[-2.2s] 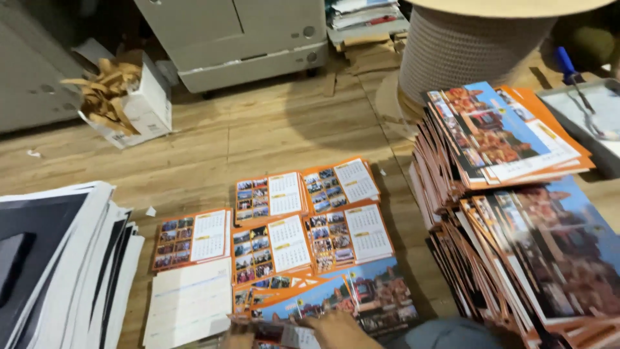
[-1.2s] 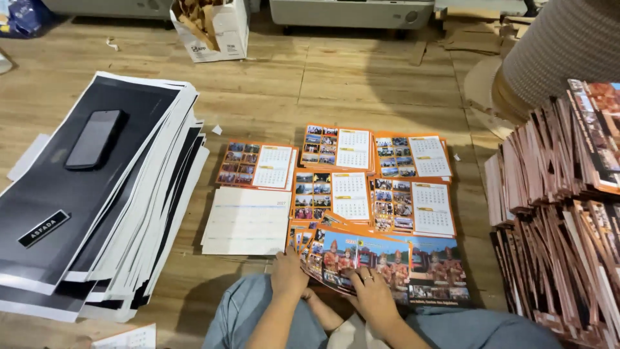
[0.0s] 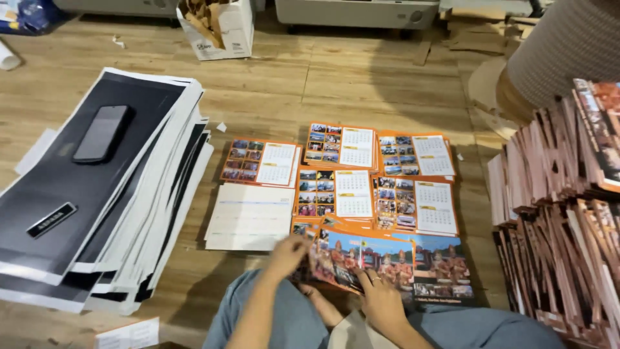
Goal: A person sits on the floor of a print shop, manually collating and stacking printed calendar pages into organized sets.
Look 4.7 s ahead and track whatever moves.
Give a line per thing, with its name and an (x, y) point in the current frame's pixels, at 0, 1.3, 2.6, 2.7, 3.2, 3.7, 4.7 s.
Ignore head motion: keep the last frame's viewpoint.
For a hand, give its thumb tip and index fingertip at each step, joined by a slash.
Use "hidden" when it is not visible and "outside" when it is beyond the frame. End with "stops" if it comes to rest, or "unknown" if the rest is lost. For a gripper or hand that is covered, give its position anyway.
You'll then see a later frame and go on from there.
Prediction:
calendar set with blue photo cover: (362, 260) (363, 251) (357, 260) (355, 268) (368, 269) (369, 263) (445, 235)
white year-overview calendar page: (250, 217) (323, 254) hidden hidden hidden hidden hidden
left hand: (304, 242)/(304, 245) (294, 251)/(287, 248) (304, 244)/(315, 244) (298, 234)/(302, 238) (334, 265)/(326, 260) (329, 261)/(321, 233) (324, 255)/(320, 247)
right hand: (367, 295)/(357, 270) (374, 283)/(370, 263) (380, 291)/(364, 272) (366, 302)/(352, 281) (401, 272)/(420, 254) (406, 272)/(420, 252) (500, 273)/(531, 266)

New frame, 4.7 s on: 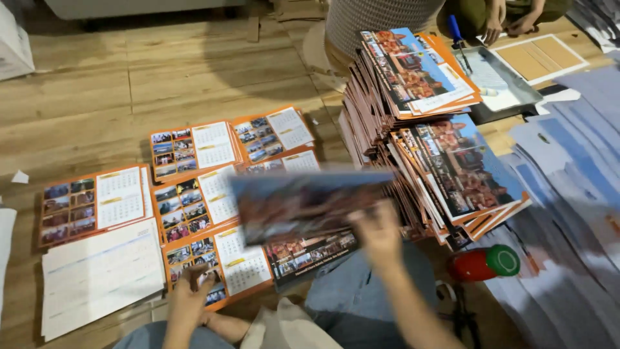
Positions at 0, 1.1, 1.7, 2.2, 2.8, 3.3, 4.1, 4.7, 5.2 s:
calendar set with blue photo cover: (310, 204) (458, 173) (459, 173) (466, 173) (472, 171) (476, 171) (456, 147) stops
calendar set with blue photo cover: (312, 252) (312, 252) (312, 252) (312, 252) (312, 252) (312, 252) (306, 234) (299, 173) (307, 156)
left hand: (212, 274)/(208, 267) (216, 277)/(214, 275) (217, 277)/(216, 274) (217, 276)/(216, 272) (216, 275)/(216, 272) (217, 278)/(215, 275) (223, 284)/(216, 278) (268, 231)/(263, 217) (269, 224)/(275, 206)
right hand: (359, 218)/(379, 200) (440, 219)/(462, 203) (410, 179)/(438, 153) (410, 147)/(437, 136) (394, 168)/(425, 134) (392, 172)/(424, 138) (316, 250)/(317, 248) (306, 211)/(299, 194) (305, 193)/(304, 188)

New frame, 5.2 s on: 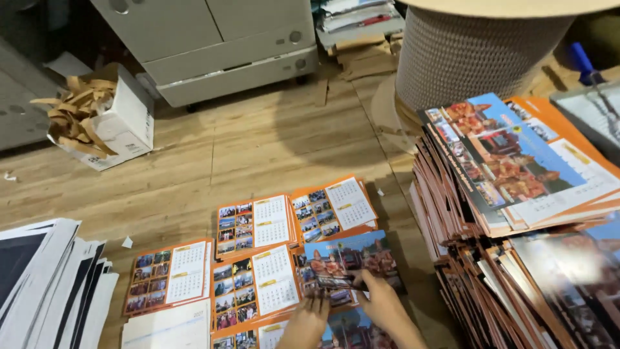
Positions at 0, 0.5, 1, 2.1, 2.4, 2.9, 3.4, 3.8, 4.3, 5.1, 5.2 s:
calendar set with blue photo cover: (351, 264) (352, 264) (365, 238) (347, 261) (348, 266) (350, 268) (353, 261) (351, 263) (341, 264) (340, 256) (340, 255)
orange-bordered calendar page: outside outside outside outside outside outside (249, 340) outside outside stops
left hand: (316, 315)/(324, 294) (326, 294)/(331, 283) (308, 244)/(298, 216) (324, 292)/(321, 302) (294, 343)/(286, 312) outside outside/(227, 347) outside outside outside outside
right hand: (356, 289)/(355, 282) (356, 303)/(349, 270) (387, 265)/(384, 250) (347, 293)/(339, 267) (372, 298)/(343, 276) (374, 300)/(347, 278) (381, 297)/(354, 271) (372, 293)/(356, 267) (364, 287)/(356, 271) (366, 277)/(361, 265) (366, 278)/(360, 264)

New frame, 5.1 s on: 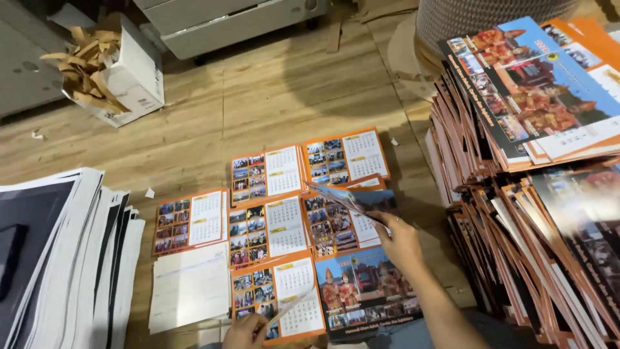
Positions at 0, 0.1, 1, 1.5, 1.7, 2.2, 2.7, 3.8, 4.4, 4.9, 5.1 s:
calendar set with blue photo cover: (351, 206) (350, 205) (334, 256) (337, 232) (369, 192) (402, 177) (406, 180) (337, 238) (344, 218) (408, 181) (389, 200)
left hand: (266, 326)/(267, 324) (271, 325)/(264, 329) (300, 303)/(298, 289) (294, 296)/(263, 283) (289, 280)/(264, 264) (284, 257)/(275, 236) (275, 258)/(280, 241) (334, 281)/(338, 271) (282, 220)/(272, 206) (290, 199)/(281, 187) (300, 191)/(279, 179)
right hand: (376, 225)/(371, 214) (376, 226)/(370, 213) (338, 280)/(335, 269) (356, 252)/(351, 241) (385, 221)/(388, 214) (402, 203)/(406, 199) (408, 203)/(415, 197) (357, 258)/(335, 249) (363, 240)/(354, 225) (408, 202)/(415, 195) (399, 208)/(406, 200)

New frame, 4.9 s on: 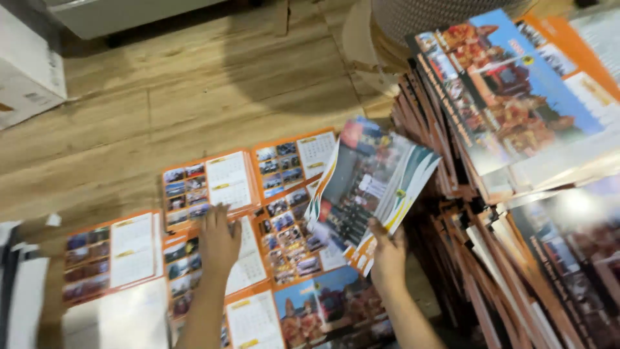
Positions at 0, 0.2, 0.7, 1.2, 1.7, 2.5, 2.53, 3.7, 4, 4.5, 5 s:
calendar set with blue photo cover: (370, 194) (350, 214) (343, 215) (343, 216) (340, 212) (312, 217) (303, 227) (289, 247) (287, 244) (279, 267) (282, 282)
orange-bordered calendar page: (206, 189) (206, 189) (207, 186) (206, 187) (252, 220) (245, 250) (238, 255) hidden hidden hidden hidden
orange-bordered calendar page: (110, 257) (110, 257) (110, 257) (110, 257) (110, 257) (110, 257) (110, 257) (111, 255) (107, 251) (237, 287) hidden
left hand: (237, 218)/(224, 204) (248, 205)/(222, 192) (244, 210)/(245, 198) (234, 209)/(237, 189) (292, 249)/(291, 231) (242, 269)/(207, 277) (243, 267)/(220, 280) (147, 280)/(150, 270) (148, 254)/(147, 257) (302, 310)/(301, 307) (241, 332)/(229, 340)
right hand: (371, 219)/(378, 209) (361, 224)/(368, 212) (354, 225)/(362, 214) (355, 225)/(362, 216) (356, 227)/(353, 216) (358, 251)/(347, 227) (353, 253)/(340, 233) (310, 276)/(289, 260) (314, 266)/(301, 251) (303, 293)/(284, 284) (286, 335)/(273, 298)

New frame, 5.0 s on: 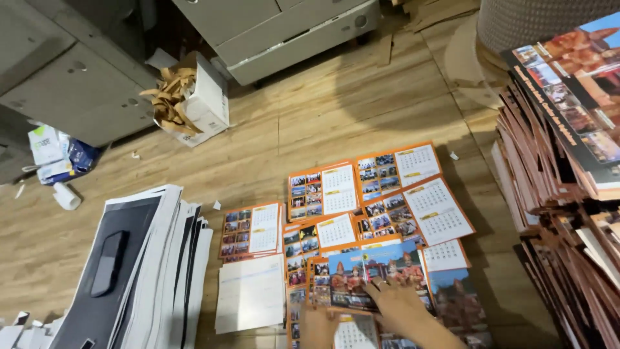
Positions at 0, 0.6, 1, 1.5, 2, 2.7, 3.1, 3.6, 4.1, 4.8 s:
calendar set with blue photo cover: (373, 276) (369, 274) (370, 274) (372, 272) (372, 274) (377, 232) (340, 244) (339, 284) (339, 286) (358, 295)
white year-overview calendar page: (250, 293) (250, 293) (250, 290) (249, 289) (250, 293) (316, 289) (322, 293) hidden hidden hidden
left hand: (334, 314)/(325, 317) (279, 309)/(266, 302) (276, 310)/(269, 308) (256, 305)/(251, 296) (269, 312)/(268, 295) (348, 313)/(344, 298) (297, 318)/(276, 309) (307, 322)/(277, 319) (275, 308)/(288, 306) (302, 314)/(292, 301)
right hand: (374, 318)/(365, 285) (382, 307)/(371, 293) (385, 309)/(374, 298) (383, 306)/(377, 297) (380, 304)/(376, 295) (404, 267)/(400, 260) (381, 285)/(373, 272) (354, 314)/(339, 302) (353, 339)/(339, 310) (392, 277)/(397, 260)

